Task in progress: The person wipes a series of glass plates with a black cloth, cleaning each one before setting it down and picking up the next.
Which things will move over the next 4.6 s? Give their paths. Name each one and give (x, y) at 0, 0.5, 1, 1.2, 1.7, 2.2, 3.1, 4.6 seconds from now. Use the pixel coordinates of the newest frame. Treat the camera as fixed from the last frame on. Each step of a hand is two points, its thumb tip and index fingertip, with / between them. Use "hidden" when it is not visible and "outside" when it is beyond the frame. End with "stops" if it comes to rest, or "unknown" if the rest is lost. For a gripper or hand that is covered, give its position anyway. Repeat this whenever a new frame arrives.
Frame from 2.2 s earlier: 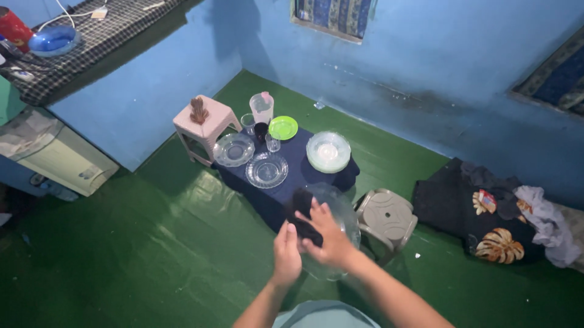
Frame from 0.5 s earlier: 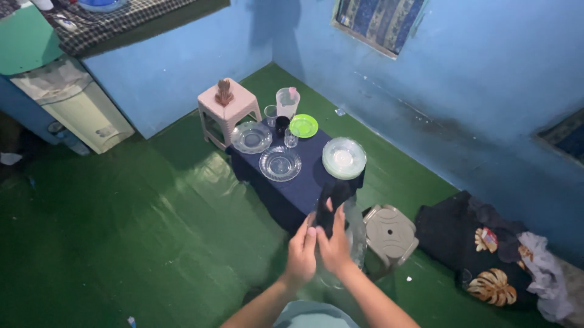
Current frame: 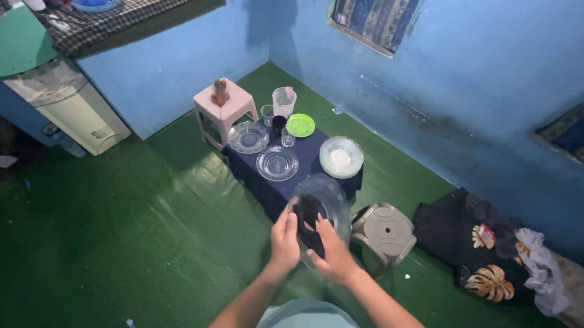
large scalloped glass plate: (319, 220) (334, 235) (327, 229) (314, 219) (334, 238) (317, 231) (309, 235) (321, 226)
black cloth: (309, 223) (323, 211) (320, 210) (315, 216) (323, 204) (307, 231) (301, 242) (314, 231)
left hand: (292, 213)/(296, 197) (304, 224)/(310, 211) (295, 217)/(301, 204) (284, 211)/(287, 197) (305, 222)/(312, 210) (288, 219)/(292, 205) (278, 219)/(284, 207) (280, 224)/(298, 235)
right hand: (313, 249)/(320, 218) (316, 230)/(324, 201) (311, 235)/(328, 210) (316, 245)/(317, 222) (308, 229)/(320, 203) (303, 256)/(309, 229) (298, 278)/(305, 246) (308, 246)/(317, 212)

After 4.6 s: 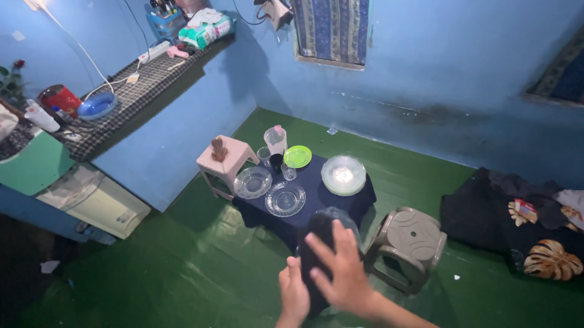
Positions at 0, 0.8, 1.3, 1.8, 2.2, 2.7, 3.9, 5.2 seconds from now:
large scalloped glass plate: (328, 251) (323, 254) (323, 255) (324, 266) (310, 257) (323, 260) (330, 255) (325, 257)
black cloth: (316, 257) (311, 269) (329, 242) (323, 249) (328, 254) (322, 257) (337, 246) (324, 240)
left hand: (289, 258)/(310, 265) (290, 255)/(306, 260) (299, 255)/(316, 255) (305, 256)/(320, 263) (284, 250)/(303, 245) (302, 253)/(320, 260) (313, 258)/(330, 257) (309, 255)/(325, 261)
right hand: (315, 273)/(313, 237) (315, 284)/(308, 258) (332, 249)/(328, 222) (323, 257)/(321, 228) (325, 266)/(326, 240) (323, 272)/(320, 241) (335, 244)/(335, 217) (324, 250)/(322, 220)

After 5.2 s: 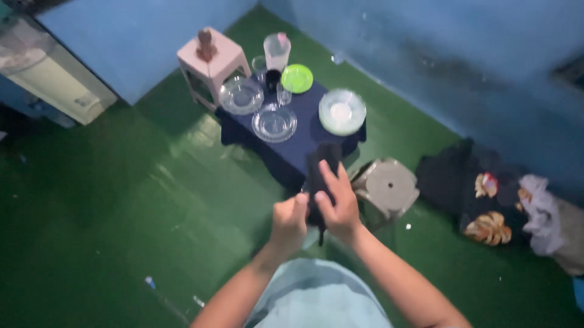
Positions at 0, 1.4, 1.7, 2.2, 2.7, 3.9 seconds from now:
large scalloped glass plate: (316, 200) (312, 191) (318, 189) (310, 182) (328, 195) (276, 169)
black cloth: (321, 185) (328, 203) (366, 190) (375, 167) (309, 166) (268, 180)
left hand: (301, 196)/(314, 204) (333, 228)/(325, 203) (323, 245)/(318, 209) (269, 189)/(286, 173) (296, 188)/(302, 172) (245, 182)/(251, 164)
right hand: (319, 195)/(324, 164) (355, 189)/(323, 197) (357, 193)/(347, 185) (350, 189)/(365, 182) (303, 198)/(306, 167) (273, 213)/(267, 186)

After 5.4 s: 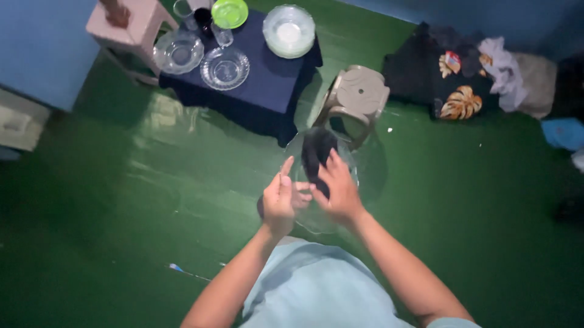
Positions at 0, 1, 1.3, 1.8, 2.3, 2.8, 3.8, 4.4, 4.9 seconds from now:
large scalloped glass plate: (322, 182) (386, 245) (367, 227) (326, 183) (291, 162) (290, 144) (400, 108) (418, 111) (381, 77)
black cloth: (318, 157) (389, 206) (350, 218) (323, 183) (298, 157) (313, 139) (404, 103) (439, 74) (402, 82)
left hand: (284, 178)/(293, 161) (365, 235)/(366, 220) (347, 212)/(346, 198) (303, 171)/(304, 160) (261, 148)/(270, 147) (253, 143)/(251, 134) (368, 114)/(380, 112) (399, 101)/(405, 107) (352, 83)/(365, 78)
right hand: (312, 187)/(315, 161) (371, 226)/(385, 211) (349, 251)/(348, 227) (317, 211)/(324, 192) (300, 183)/(300, 164) (317, 152)/(315, 141) (405, 122)/(415, 75) (437, 74)/(436, 40) (403, 107)/(404, 72)

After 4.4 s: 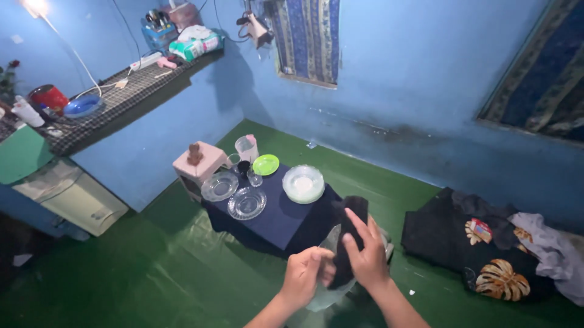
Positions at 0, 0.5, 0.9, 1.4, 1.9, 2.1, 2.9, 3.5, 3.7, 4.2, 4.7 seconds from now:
large scalloped glass plate: (336, 266) (310, 229) (319, 244) (313, 231) (317, 240) (310, 249) (308, 244) (312, 261) (322, 247) (313, 246) (315, 235)
black cloth: (349, 237) (323, 237) (316, 234) (315, 251) (323, 220) (307, 243) (326, 247) (314, 245) (322, 235) (318, 238) (314, 238)
left hand: (315, 252)/(329, 260) (282, 229)/(300, 227) (299, 236)/(313, 241) (281, 222)/(298, 227) (298, 243)/(312, 247) (288, 239)/(305, 243) (283, 237)/(302, 236) (307, 242)/(310, 259) (298, 235)/(311, 239) (290, 229)/(305, 233) (294, 235)/(307, 243)
right hand: (346, 237)/(348, 210) (323, 259)/(325, 229) (310, 245)/(306, 217) (311, 269)/(308, 246) (317, 228)/(318, 201) (301, 254)/(301, 227) (321, 257)/(327, 230) (312, 264)/(308, 239) (318, 242)/(320, 216) (311, 262)/(315, 232) (310, 266)/(307, 236)

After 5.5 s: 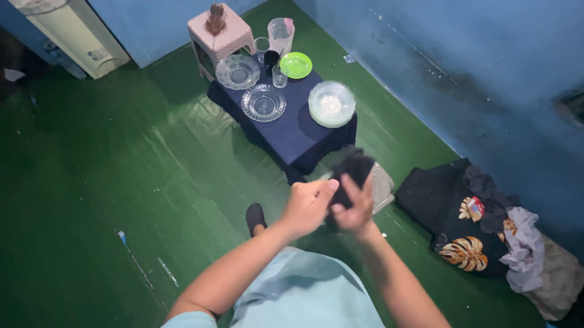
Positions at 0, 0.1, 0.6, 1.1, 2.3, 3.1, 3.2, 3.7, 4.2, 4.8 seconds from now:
large scalloped glass plate: (343, 187) (347, 182) (338, 171) (331, 163) (339, 172) (345, 185) (346, 188) (331, 170) (352, 198) (334, 174)
black cloth: (349, 180) (364, 175) (381, 177) (404, 158) (352, 141) (341, 141) (330, 153) (329, 164) (352, 149) (319, 173)
left hand: (334, 181)/(333, 198) (338, 183)/(342, 189) (336, 227)/(338, 198) (286, 159)/(300, 140) (307, 159)/(318, 143) (318, 167)/(324, 151) (318, 169)/(325, 154) (303, 162)/(306, 146) (326, 178)/(334, 167) (311, 164)/(314, 152)
right hand: (334, 204)/(347, 174) (367, 179)/(369, 156) (376, 178)/(368, 166) (379, 173)/(390, 165) (331, 166)/(346, 150) (320, 173)/(343, 150) (319, 179)/(333, 155) (324, 193)/(333, 175) (328, 176)/(352, 161) (313, 201)/(318, 180)

